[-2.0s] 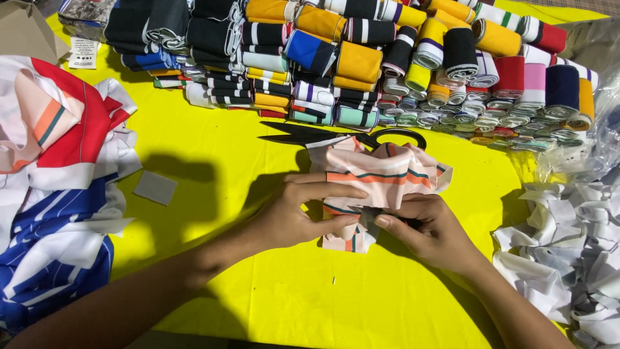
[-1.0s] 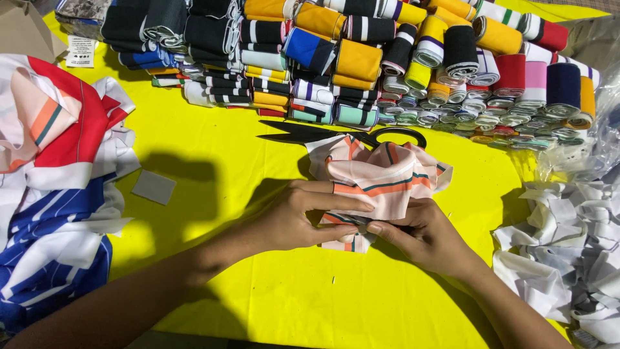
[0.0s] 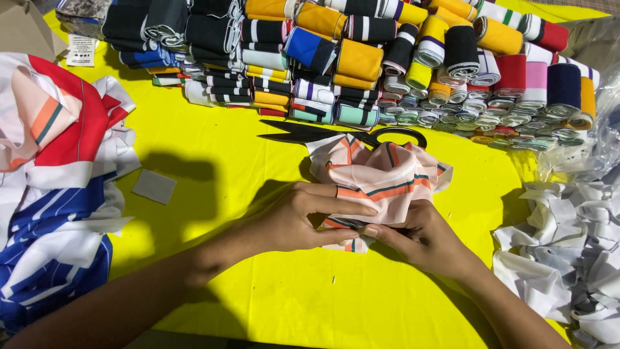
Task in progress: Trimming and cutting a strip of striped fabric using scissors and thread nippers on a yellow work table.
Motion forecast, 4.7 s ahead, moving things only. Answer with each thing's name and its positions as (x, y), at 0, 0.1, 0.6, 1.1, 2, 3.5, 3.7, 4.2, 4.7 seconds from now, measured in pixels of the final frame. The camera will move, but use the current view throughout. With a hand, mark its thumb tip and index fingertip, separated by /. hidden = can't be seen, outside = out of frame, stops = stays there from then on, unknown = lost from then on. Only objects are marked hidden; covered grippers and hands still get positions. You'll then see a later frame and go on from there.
narrow peach striped fabric strip: (347, 240) (347, 241) (348, 241) (348, 241) (347, 243) (339, 221) (342, 225) (362, 218) (396, 196)
peach striped fabric piece: (383, 176) (383, 177) (384, 177) (384, 176) (383, 177) (380, 155) (381, 155) (386, 164) (386, 164)
red and green thread nippers: (364, 226) (363, 226) (363, 225) (362, 225) (359, 225) (406, 196) (395, 199) (406, 213) (406, 213)
left hand: (355, 234)/(377, 209) (353, 234)/(376, 209) (354, 233)/(375, 209) (355, 234)/(377, 210) (359, 235)/(382, 209) (340, 198)/(347, 150) (350, 252)/(365, 196) (356, 215)/(364, 211) (335, 194)/(358, 191)
right hand: (373, 232)/(387, 248) (371, 232)/(384, 247) (372, 231)/(388, 248) (372, 231)/(387, 248) (369, 232)/(393, 252) (385, 198)/(395, 170) (385, 197)/(390, 169) (376, 219)/(371, 209) (430, 191)/(432, 172)

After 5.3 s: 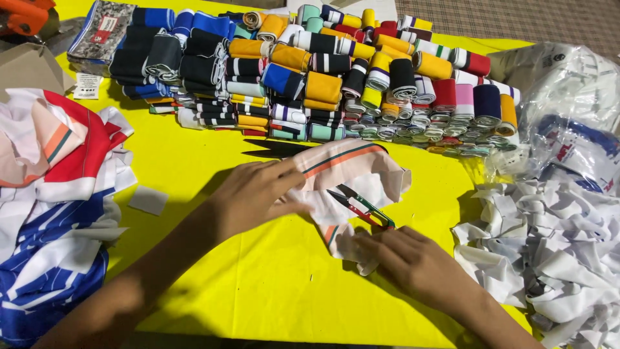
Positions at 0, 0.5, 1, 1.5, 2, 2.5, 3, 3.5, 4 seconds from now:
narrow peach striped fabric strip: (331, 228) (323, 224) (318, 203) (327, 208) (333, 206) (345, 224) (341, 228) (309, 191) (288, 185)
left hand: (308, 212)/(300, 187) (284, 207)/(277, 191) (328, 161)/(319, 137) (308, 144)/(322, 144) (331, 154)/(349, 163) (329, 186)/(342, 201) (338, 191)/(361, 203) (283, 143)/(301, 146) (220, 121)/(246, 107)
right hand: (368, 265)/(358, 239) (373, 240)/(362, 235) (336, 224)/(323, 223) (374, 223)/(353, 212) (346, 210)/(352, 228) (343, 199)/(340, 192) (338, 202)/(339, 203) (324, 240)/(327, 246) (352, 238)/(359, 255)

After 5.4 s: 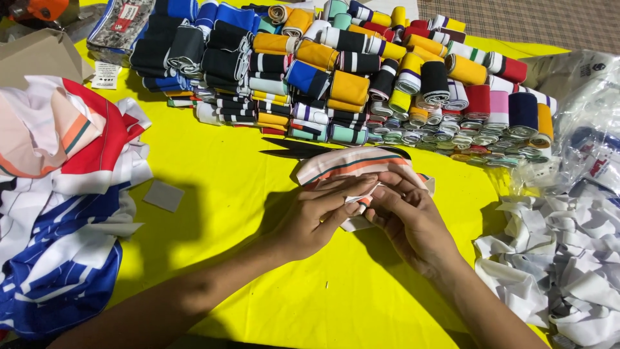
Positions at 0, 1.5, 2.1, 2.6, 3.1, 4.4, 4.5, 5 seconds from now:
narrow peach striped fabric strip: (359, 204) (320, 218) (316, 226) (316, 226) (316, 227) (318, 223) (318, 224) (316, 219)
left hand: (356, 204)/(378, 184) (318, 145)/(321, 118) (318, 144)/(327, 134) (315, 153)/(324, 144) (313, 154)/(323, 149) (315, 152)/(329, 143) (315, 152)/(329, 143) (320, 155)/(326, 138)
right hand: (374, 191)/(378, 176) (324, 304)/(325, 298) (330, 193)/(351, 192) (333, 154)/(336, 146) (341, 157)/(334, 149) (342, 157)/(336, 148) (344, 158)/(336, 150) (338, 159)/(338, 146)

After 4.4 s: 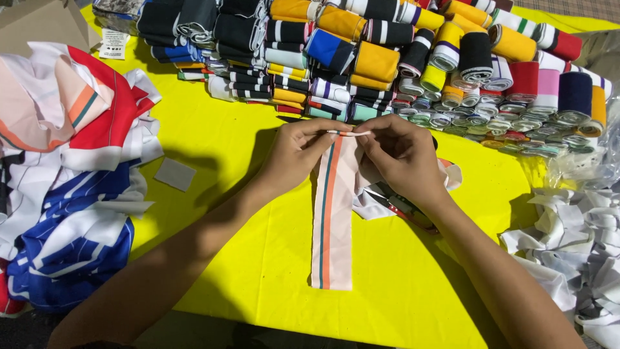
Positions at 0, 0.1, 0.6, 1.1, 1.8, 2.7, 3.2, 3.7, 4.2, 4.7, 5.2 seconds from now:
narrow peach striped fabric strip: (334, 208) (335, 210) (333, 204) (336, 204) (335, 198) (335, 188) (335, 183) (336, 180) (337, 175) (337, 175) (339, 169)
right hand: (363, 139)/(358, 129) (366, 140)/(357, 131) (359, 141)/(360, 126) (361, 141)/(362, 127) (369, 134)/(363, 126) (367, 137)/(357, 125) (362, 138)/(362, 115) (367, 138)/(357, 123) (361, 137)/(357, 120) (367, 141)/(359, 127) (362, 142)/(360, 125)

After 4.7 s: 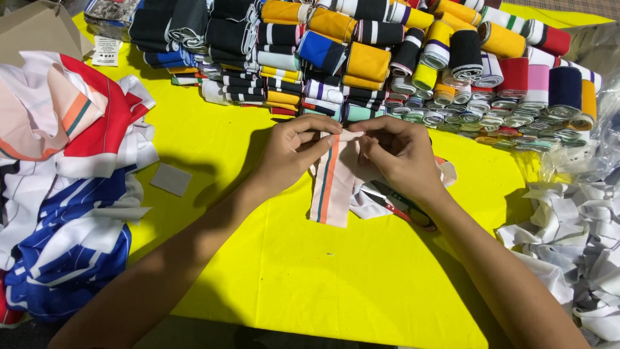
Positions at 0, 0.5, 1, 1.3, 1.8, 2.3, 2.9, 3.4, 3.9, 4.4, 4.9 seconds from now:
narrow peach striped fabric strip: (334, 176) (336, 170) (336, 169) (338, 165) (336, 163) (340, 152) (338, 148) (344, 140) (350, 134) (346, 135) (342, 137)
right hand: (363, 142)/(354, 129) (358, 144)/(355, 127) (359, 142)/(353, 131) (354, 145)/(354, 123) (350, 140)/(348, 126) (353, 147)/(355, 123) (354, 146)/(352, 129) (360, 138)/(360, 118) (366, 131)/(362, 103) (366, 130)/(364, 105) (355, 137)/(356, 120)

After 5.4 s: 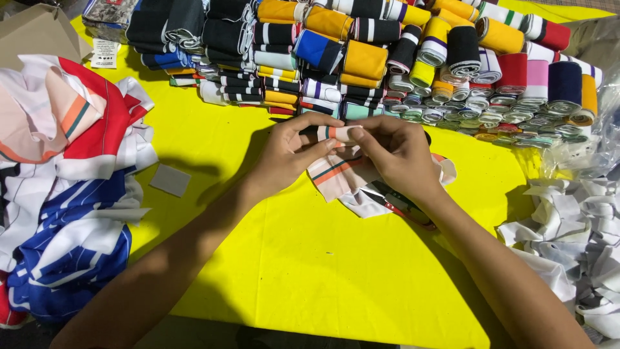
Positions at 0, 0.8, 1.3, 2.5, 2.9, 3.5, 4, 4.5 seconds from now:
narrow peach striped fabric strip: (339, 135) (341, 129) (299, 36) outside stops
peach striped fabric piece: (363, 178) (363, 178) (363, 178) (363, 178) (363, 178) (376, 152) (353, 167) (362, 168)
red and green thread nippers: (395, 204) (395, 204) (395, 204) (395, 204) (395, 204) (373, 189) (442, 179) (430, 190)
left hand: (337, 142)/(342, 122) (332, 135)/(328, 112) (249, 52)/(244, 26) (228, 14)/outside (233, 5)/outside (351, 165)/(348, 131) (295, 123)/(307, 116) (352, 176)/(373, 171)
right hand: (351, 130)/(347, 124) (350, 140)/(348, 119) (310, 55)/(312, 33) outside outside (378, 208)/(379, 172) (424, 187)/(430, 164) (405, 190)/(394, 177)

